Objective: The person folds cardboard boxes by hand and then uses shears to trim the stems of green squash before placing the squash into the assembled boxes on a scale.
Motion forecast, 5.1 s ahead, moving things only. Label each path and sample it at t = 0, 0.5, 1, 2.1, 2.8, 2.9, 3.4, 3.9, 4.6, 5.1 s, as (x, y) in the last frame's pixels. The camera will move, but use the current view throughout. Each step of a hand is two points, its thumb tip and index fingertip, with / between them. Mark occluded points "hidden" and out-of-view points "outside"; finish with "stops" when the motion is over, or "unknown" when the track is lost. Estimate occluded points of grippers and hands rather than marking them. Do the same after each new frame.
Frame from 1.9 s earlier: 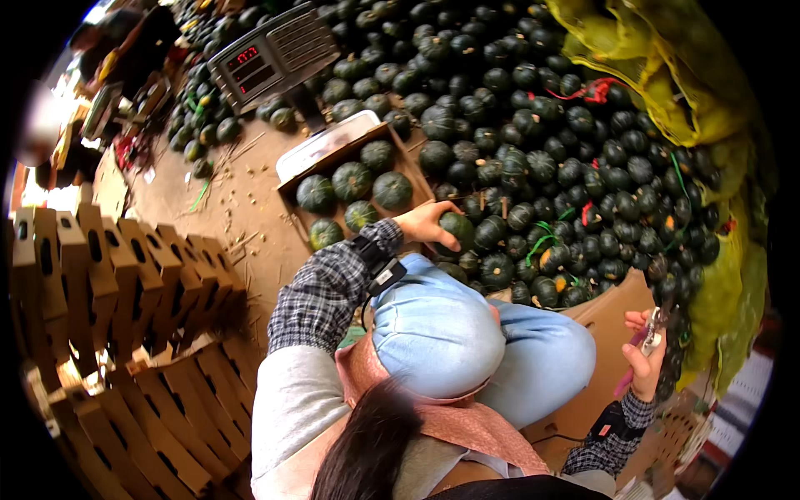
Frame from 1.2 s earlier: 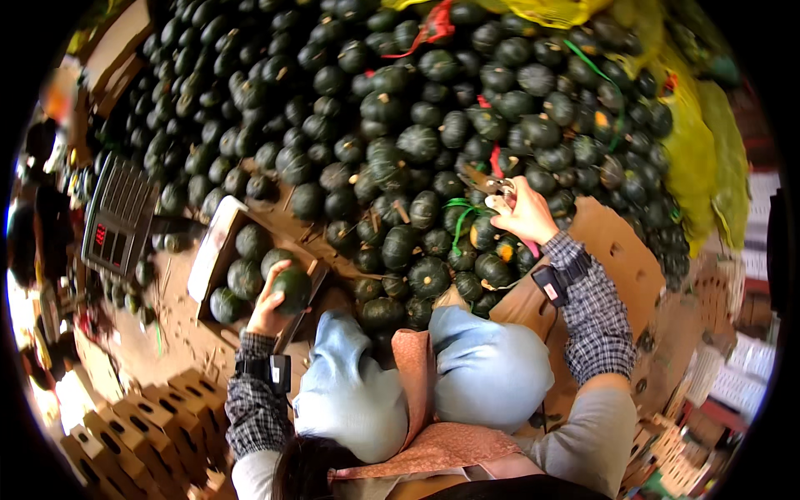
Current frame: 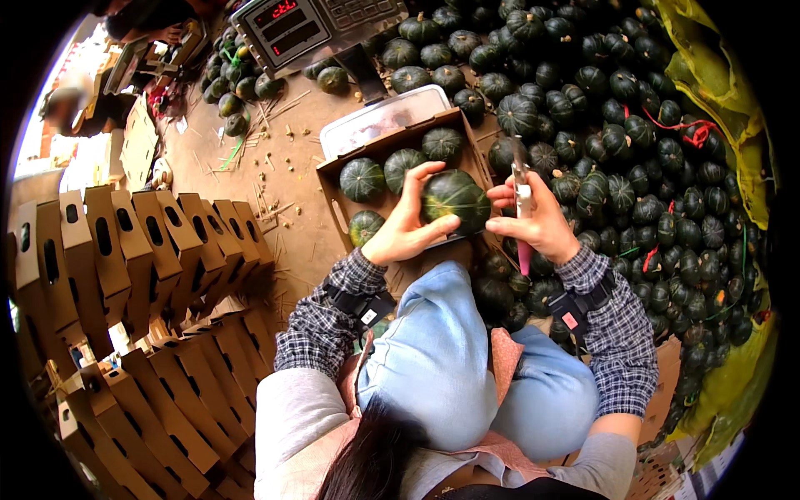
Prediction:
pink-handled shears: (521, 197) (615, 235) (621, 289) outside outside outside (659, 488) (503, 467) (554, 445) hidden
dark green squash: (455, 203) (433, 211) (417, 218) (326, 302) stops
cardboard box of squash: (402, 187) (402, 187) (402, 187) (371, 220) (320, 281) (312, 287) (312, 268) hidden hidden (317, 292)
left hand: (458, 221)/(441, 163) (490, 255)/(542, 225) (430, 230)/(417, 201) (382, 258)/(387, 249) (340, 304)/(345, 297) (330, 311)/(339, 300) (350, 284)/(349, 296) (336, 287)/(332, 299) (365, 309)/(361, 321) (395, 350)/(393, 364)
right hand: (491, 221)/(505, 183) (595, 232)/(602, 225) (606, 284)/(611, 280) (665, 449)/(701, 413) (666, 447)/(705, 412) (651, 457)/(700, 422) (664, 436)/(682, 428) (515, 459)/(503, 451) (562, 445)/(552, 436) (602, 408)/(591, 405)

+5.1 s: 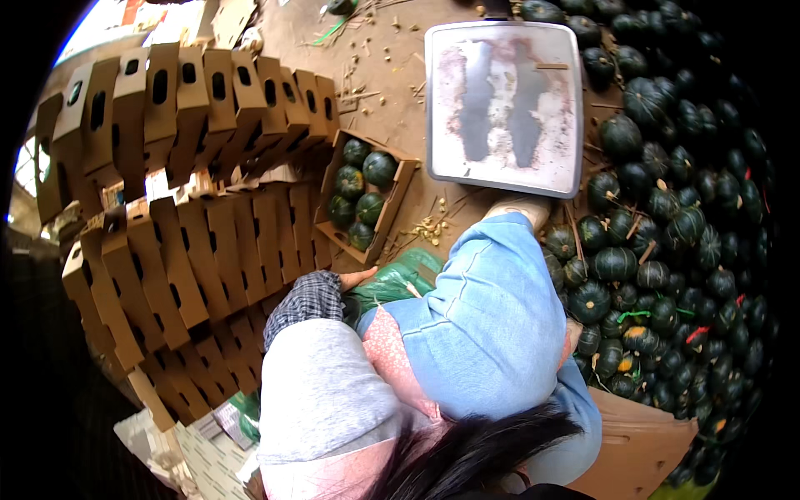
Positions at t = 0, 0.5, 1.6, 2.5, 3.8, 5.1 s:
cardboard box of squash: (364, 195) (364, 202) (364, 319) stops
foldable cardboard box: (635, 444) (635, 444) (635, 444) (608, 433) (612, 463) (597, 482)
left hand: (417, 280)/(411, 293) (365, 259)/(353, 241) (354, 417)/(371, 396) (618, 416)/(624, 384) (628, 438)/(670, 438) (547, 499)/(588, 495)
right hand: (573, 443)/(566, 434) (580, 447)/(572, 445) (652, 309)/(645, 299) (584, 474)/(580, 477) (552, 487)/outside outside

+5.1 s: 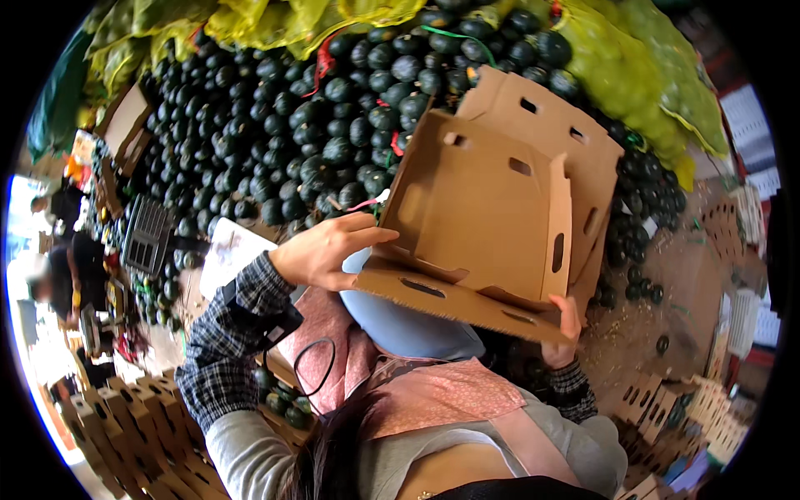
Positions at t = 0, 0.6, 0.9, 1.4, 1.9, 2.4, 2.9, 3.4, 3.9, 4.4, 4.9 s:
foldable cardboard box: (475, 219) (535, 186) (516, 214) (513, 226) (524, 234) (520, 242) (506, 236) (509, 256) (511, 233) (427, 40) (370, 134)
foldable cardboard box: (556, 131) (556, 131) (556, 131) (556, 131) (556, 131) (556, 131) (556, 131) (556, 131) (556, 131) (510, 172) (526, 177)
left hand: (373, 279)/(396, 233) (477, 226)/(487, 211) (455, 275)/(459, 264) (466, 192)/(454, 158) (473, 196)/(499, 168) (492, 189)/(494, 175) (457, 145)/(461, 174) (474, 213)/(486, 189) (465, 179)/(466, 174) (451, 110)/(434, 108) (456, 185)/(437, 163)
right hand: (537, 319)/(554, 297) (519, 267)/(539, 248) (505, 296)/(512, 278) (550, 196)/(548, 181) (606, 222)/(623, 211) (594, 227)/(587, 220) (619, 221)/(592, 225) (553, 239)/(555, 212) (568, 209)/(577, 188) (570, 243)/(597, 254) (575, 248)/(590, 257)

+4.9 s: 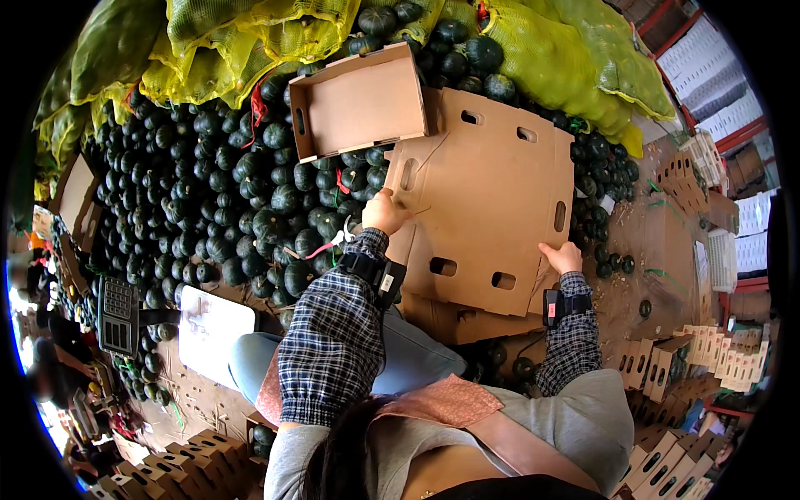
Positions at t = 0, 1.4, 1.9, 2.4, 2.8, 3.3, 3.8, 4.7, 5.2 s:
foldable cardboard box: (481, 200) (482, 250) (483, 218) (464, 243) (462, 248) (489, 250) (472, 266) (473, 267) (376, 108)
left hand: (412, 213)/(389, 193) (385, 295)/(401, 283) (434, 262)/(447, 240) (435, 291)/(438, 271) (406, 232)/(399, 204) (420, 243)/(435, 201) (432, 200)/(420, 192) (429, 220)/(434, 205) (383, 147)/(325, 120)
right hand: (540, 247)/(557, 251) (527, 336)/(534, 320) (490, 286)/(502, 269) (493, 209)/(514, 197) (472, 231)/(483, 217) (562, 251)/(578, 236) (558, 225)/(552, 219) (503, 229)/(503, 213) (474, 71)/(490, 51)

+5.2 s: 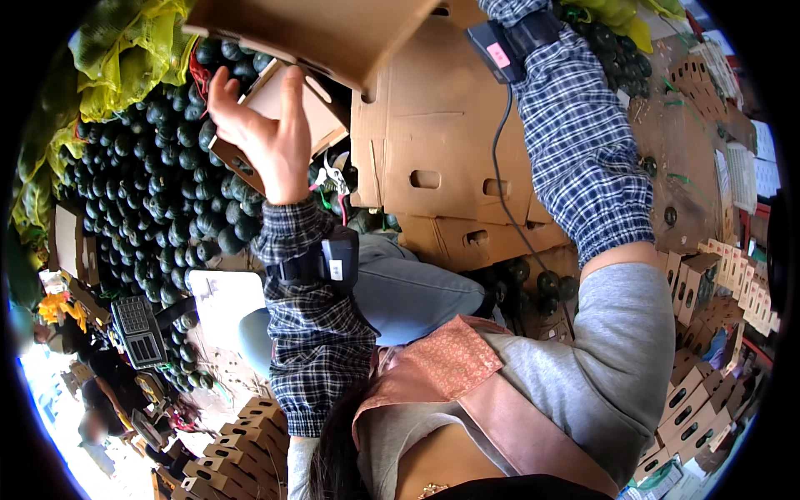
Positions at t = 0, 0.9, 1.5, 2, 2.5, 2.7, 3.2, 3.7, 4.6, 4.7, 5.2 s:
foldable cardboard box: (319, 27) outside stops
foldable cardboard box: (444, 125) (458, 100) (453, 105) (457, 108) (453, 102) (472, 111) (465, 106) (463, 106) (467, 104) (474, 103) (477, 109)
thin cardboard strip: hidden (389, 156) (440, 138) (569, 206) hidden hidden hidden hidden hidden hidden hidden
left hand: (318, 72)/(239, 68) (359, 140)/(356, 158) (353, 138)/(355, 156) (344, 172)/(356, 158) (335, 164)/(357, 167) (350, 174)/(358, 170) (492, 218)/(501, 182) (483, 227)/(490, 203) (488, 287)/(501, 285) (476, 215)/(483, 198) (389, 136)/(357, 130)
right hand: outside (394, 171)/(381, 169) (397, 162)/(403, 183) (543, 232)/(555, 234) (546, 203)/(538, 196) (555, 231)/(547, 211) (553, 208)/(544, 201) (525, 210)/(528, 210) (556, 173)/(577, 172) (544, 157)/(576, 159) (564, 156)/(586, 156)

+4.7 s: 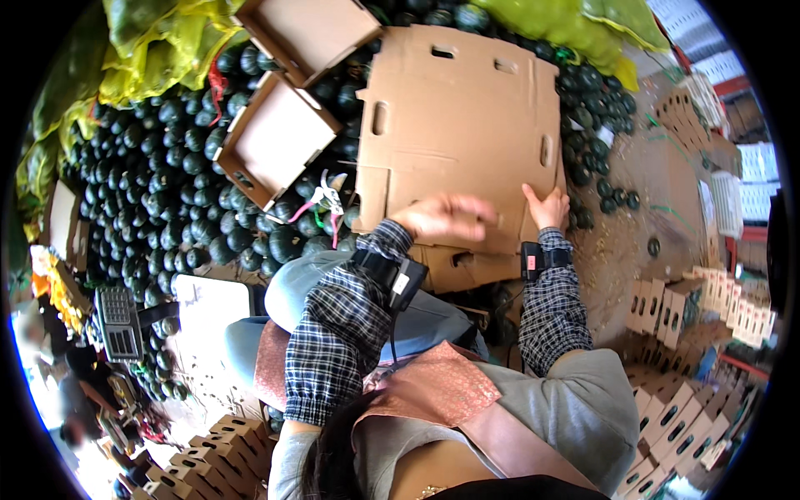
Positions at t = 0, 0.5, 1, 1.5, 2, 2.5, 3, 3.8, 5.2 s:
foldable cardboard box: (459, 137) (460, 139) (456, 146) (481, 168) (257, 372) (256, 368) (238, 352) (264, 351) (368, 77)
left hand: (457, 234)/(464, 220) (379, 162)/(350, 155) (388, 207)/(396, 175) (311, 175)/(297, 115) (235, 432)/(229, 438) (311, 487)/(291, 451) (278, 434)/(249, 442) (249, 427)/(218, 396) (195, 164)/(153, 139)
right hand: (524, 186)/(554, 187) (542, 182)/(563, 182) (536, 225)/(531, 193) (658, 122)/(630, 110) (416, 289)/(409, 260) (381, 285)/(385, 238) (369, 270)/(364, 266) (330, 318)/(307, 264) (459, 74)/(465, 59)

